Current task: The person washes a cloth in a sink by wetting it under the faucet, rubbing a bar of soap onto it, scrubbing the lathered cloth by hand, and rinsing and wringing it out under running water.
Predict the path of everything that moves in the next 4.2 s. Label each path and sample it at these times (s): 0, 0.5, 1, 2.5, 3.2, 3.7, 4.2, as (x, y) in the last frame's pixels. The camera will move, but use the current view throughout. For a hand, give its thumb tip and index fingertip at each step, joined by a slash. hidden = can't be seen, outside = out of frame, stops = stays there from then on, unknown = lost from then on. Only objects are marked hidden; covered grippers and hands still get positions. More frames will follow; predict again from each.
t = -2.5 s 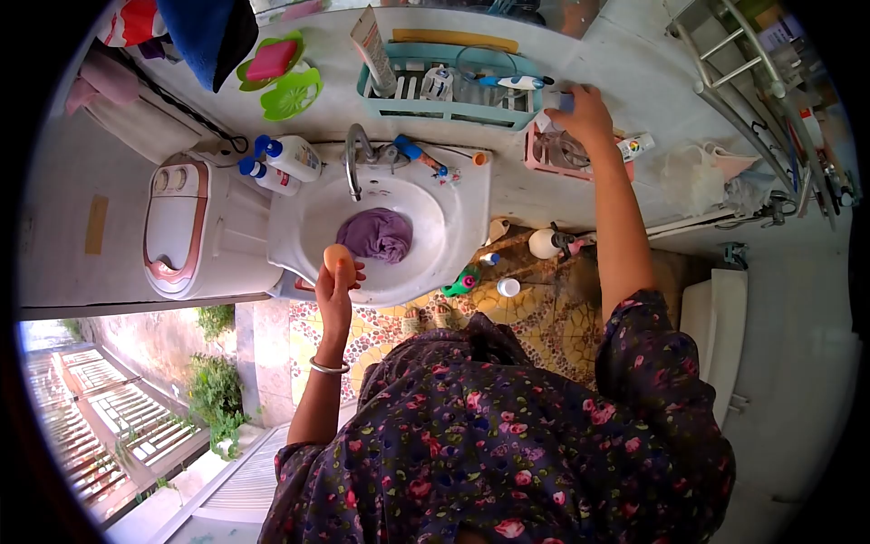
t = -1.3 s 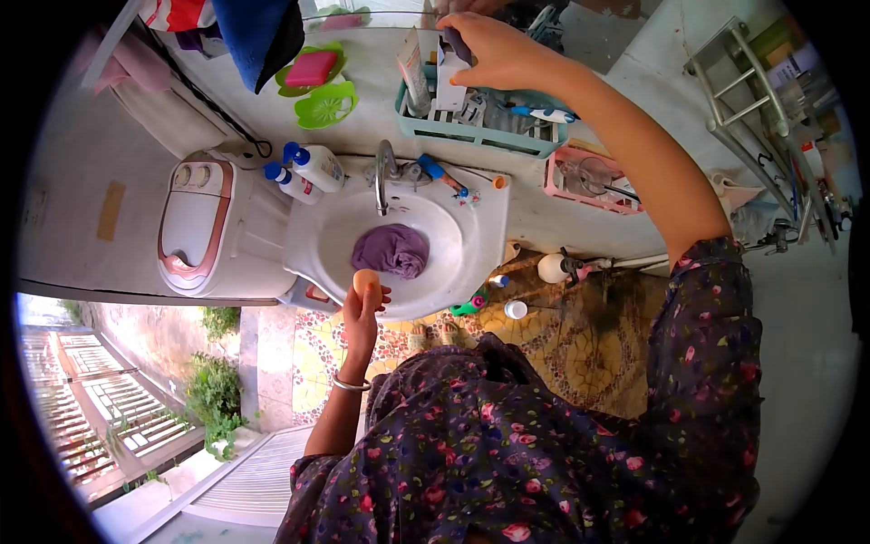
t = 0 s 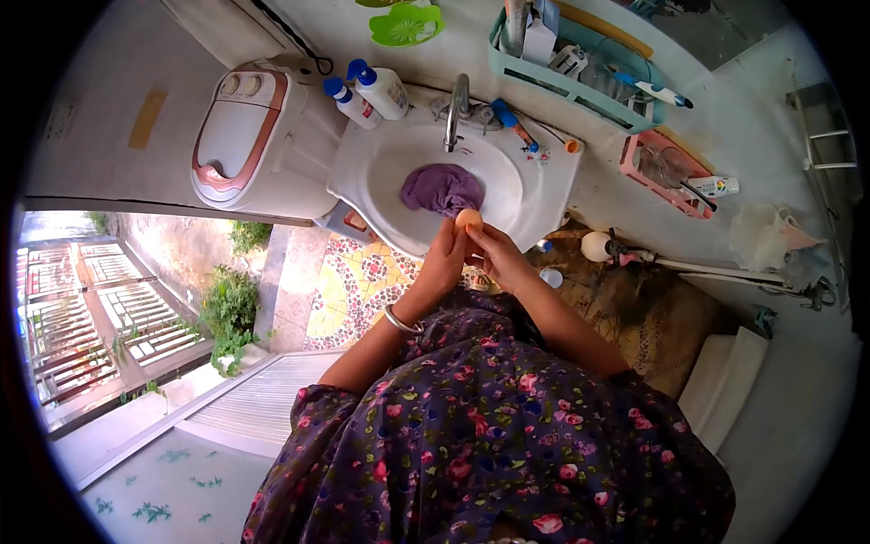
purple cloth: (442, 188) (442, 188) (456, 191) (417, 192) (438, 165) (421, 172) (421, 172)
orange soap bar: (468, 220) (481, 210) (462, 221) hidden hidden (392, 146) hidden
left hand: (461, 229)/(465, 230) (424, 197)/(420, 195) (445, 189)/(438, 183) (427, 163)/(428, 171) (445, 163)/(444, 153) (404, 137)/(412, 141) (432, 142)/(443, 160)
right hand: (472, 227)/(458, 224) (487, 204)/(482, 196) (465, 213)/(465, 209) (434, 169)/(426, 174) (451, 160)/(433, 160) (464, 189)/(462, 190) (431, 156)/(420, 164)

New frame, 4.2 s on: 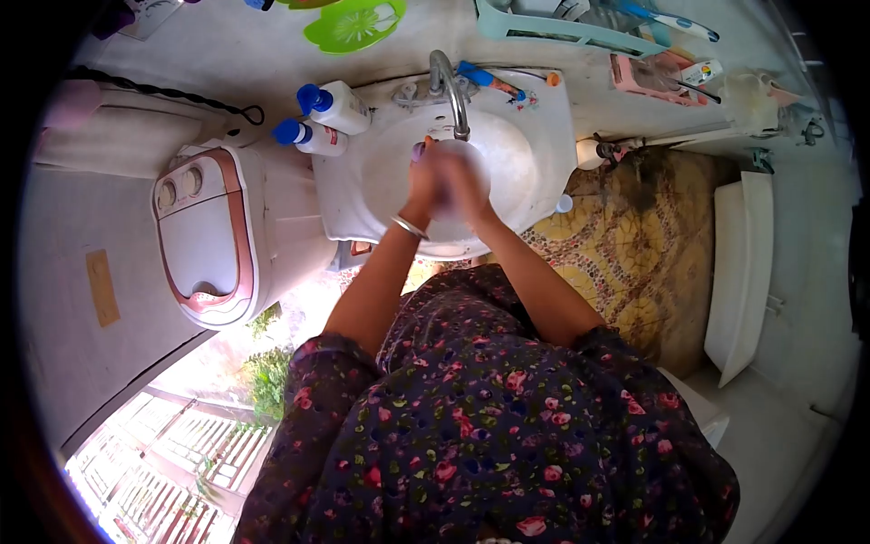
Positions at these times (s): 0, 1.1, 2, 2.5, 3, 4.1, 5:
purple cloth: (443, 177) (438, 184) (393, 198) (394, 187) (441, 192) (446, 195) (441, 163)
left hand: (431, 139)/(447, 151) (402, 174)/(400, 166) (395, 208)/(380, 207) (387, 174)/(388, 174) (431, 187)/(411, 185) (418, 158)/(437, 150) (436, 178)/(437, 163)
right hand: (445, 155)/(433, 168) (488, 158)/(480, 156) (431, 176)/(436, 158) (437, 171)/(434, 168) (458, 170)/(451, 173) (461, 202)/(453, 176) (453, 155)/(440, 169)

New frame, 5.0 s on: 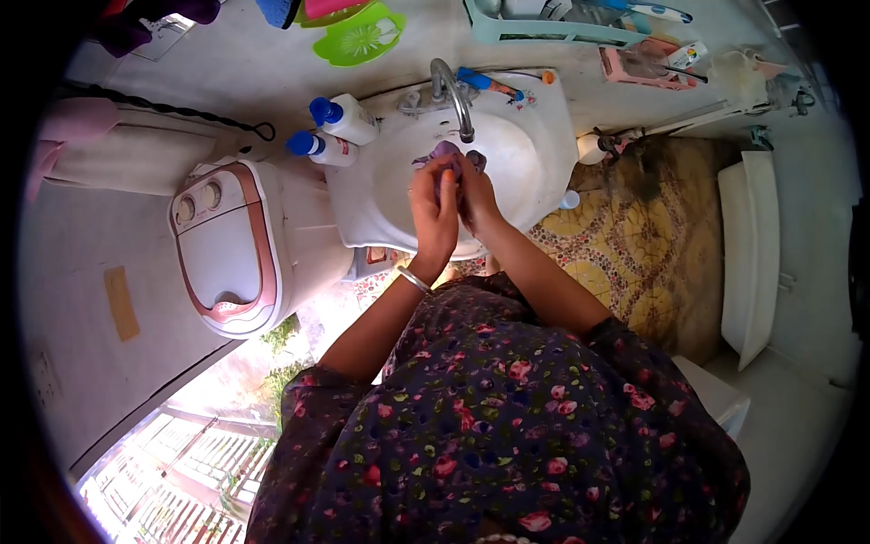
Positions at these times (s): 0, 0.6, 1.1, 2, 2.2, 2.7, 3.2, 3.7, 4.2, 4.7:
purple cloth: (450, 163) (448, 182) (454, 185) (446, 162) (442, 147) (459, 164) (469, 166) (451, 156) (460, 160) (443, 177)
orange soap bar: hidden (415, 189) (426, 189) (445, 189) (459, 169) (491, 171) (500, 184) (479, 168) (454, 149) hidden
left hand: (447, 176)/(447, 162) (416, 170)/(416, 171) (426, 153)/(441, 169) (424, 148)/(427, 149) (418, 138)/(413, 136) (431, 208)/(435, 172) (431, 177)/(444, 172) (463, 149)/(443, 137) (433, 143)/(445, 136) (418, 159)/(433, 157)
right hand: (461, 155)/(450, 169) (480, 159)/(469, 173) (455, 157)/(440, 166) (456, 147)/(446, 155) (441, 159)/(445, 155) (489, 150)/(485, 142) (494, 163)/(491, 160) (463, 155)/(439, 159) (468, 146)/(456, 146) (473, 163)/(452, 167)

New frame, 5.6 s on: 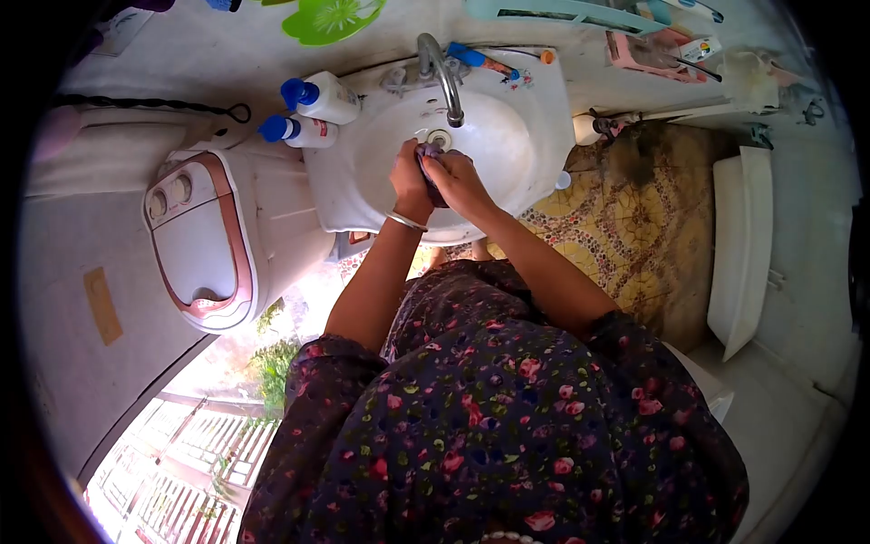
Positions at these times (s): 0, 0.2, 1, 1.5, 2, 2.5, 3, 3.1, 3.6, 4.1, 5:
purple cloth: (431, 174) (430, 169) (438, 165) (439, 168) (436, 176) (440, 164) (411, 176) (411, 175) (426, 143) (410, 150) (417, 150)
orange soap bar: hidden hidden hidden (476, 179) (501, 141) hidden hidden hidden hidden hidden hidden
left hand: (408, 138)/(426, 146) (393, 133)/(422, 134) (425, 154)/(434, 124) (400, 181)/(403, 159) (378, 158)/(393, 155) (441, 179)/(406, 148) (382, 152)/(410, 148) (384, 150)/(418, 146) (431, 166)/(414, 136) (379, 128)/(397, 132) (394, 132)/(415, 121)
right hand: (428, 162)/(429, 178) (437, 145)/(429, 159) (465, 133)/(446, 147) (471, 141)/(465, 154) (492, 141)/(494, 141) (444, 157)/(417, 156) (464, 176)/(464, 159) (470, 163)/(460, 174) (434, 155)/(418, 151) (407, 176)/(396, 169) (453, 132)/(426, 128)

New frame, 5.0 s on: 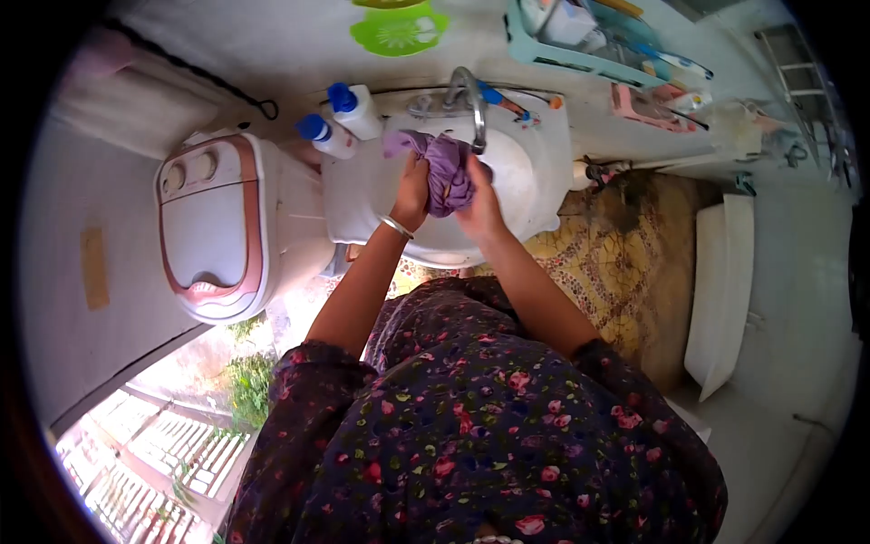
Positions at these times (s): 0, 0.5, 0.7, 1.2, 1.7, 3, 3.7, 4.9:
purple cloth: (440, 170) (436, 167) (436, 162) (420, 182) (431, 180) (451, 187) (469, 168) (476, 174)
orange soap bar: hidden hidden hidden (421, 182) (480, 181) hidden hidden hidden
left hand: (423, 150)/(441, 144) (416, 144)/(438, 147) (452, 169)/(427, 163) (398, 152)/(404, 155) (404, 158)/(431, 153) (423, 131)/(450, 156) (474, 182)/(466, 162) (469, 164)/(463, 158)
right hand: (476, 158)/(452, 152) (449, 181)/(434, 176) (458, 158)/(437, 167) (484, 184)/(501, 168) (473, 183)/(468, 174) (493, 183)/(460, 171) (473, 165)/(449, 168) (477, 155)/(459, 161)

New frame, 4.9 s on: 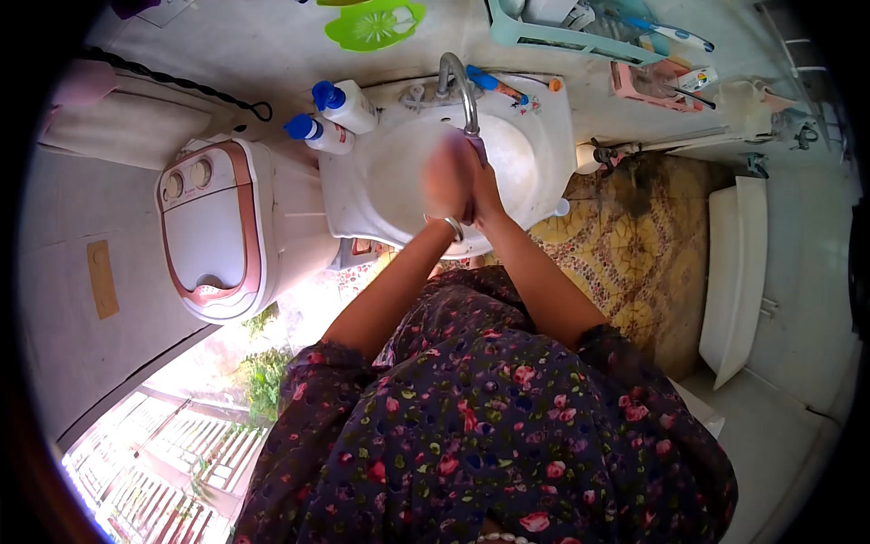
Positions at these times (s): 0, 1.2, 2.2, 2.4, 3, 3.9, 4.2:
purple cloth: (469, 163) (438, 172) (408, 215) stops
orange soap bar: hidden hidden (453, 106) (458, 109) (476, 116) (478, 172) (418, 30)
left hand: (461, 154)/(456, 147) (388, 129)/(414, 145) (374, 186)/(384, 191) (374, 191)/(383, 194) (383, 188)/(394, 189) stops
right hand: (468, 144)/(452, 151) (478, 151)/(484, 147) (449, 114)/(450, 111) (456, 97)/(463, 96) (473, 115)/(479, 114) (474, 161)/(465, 162) (425, 44)/(426, 6)

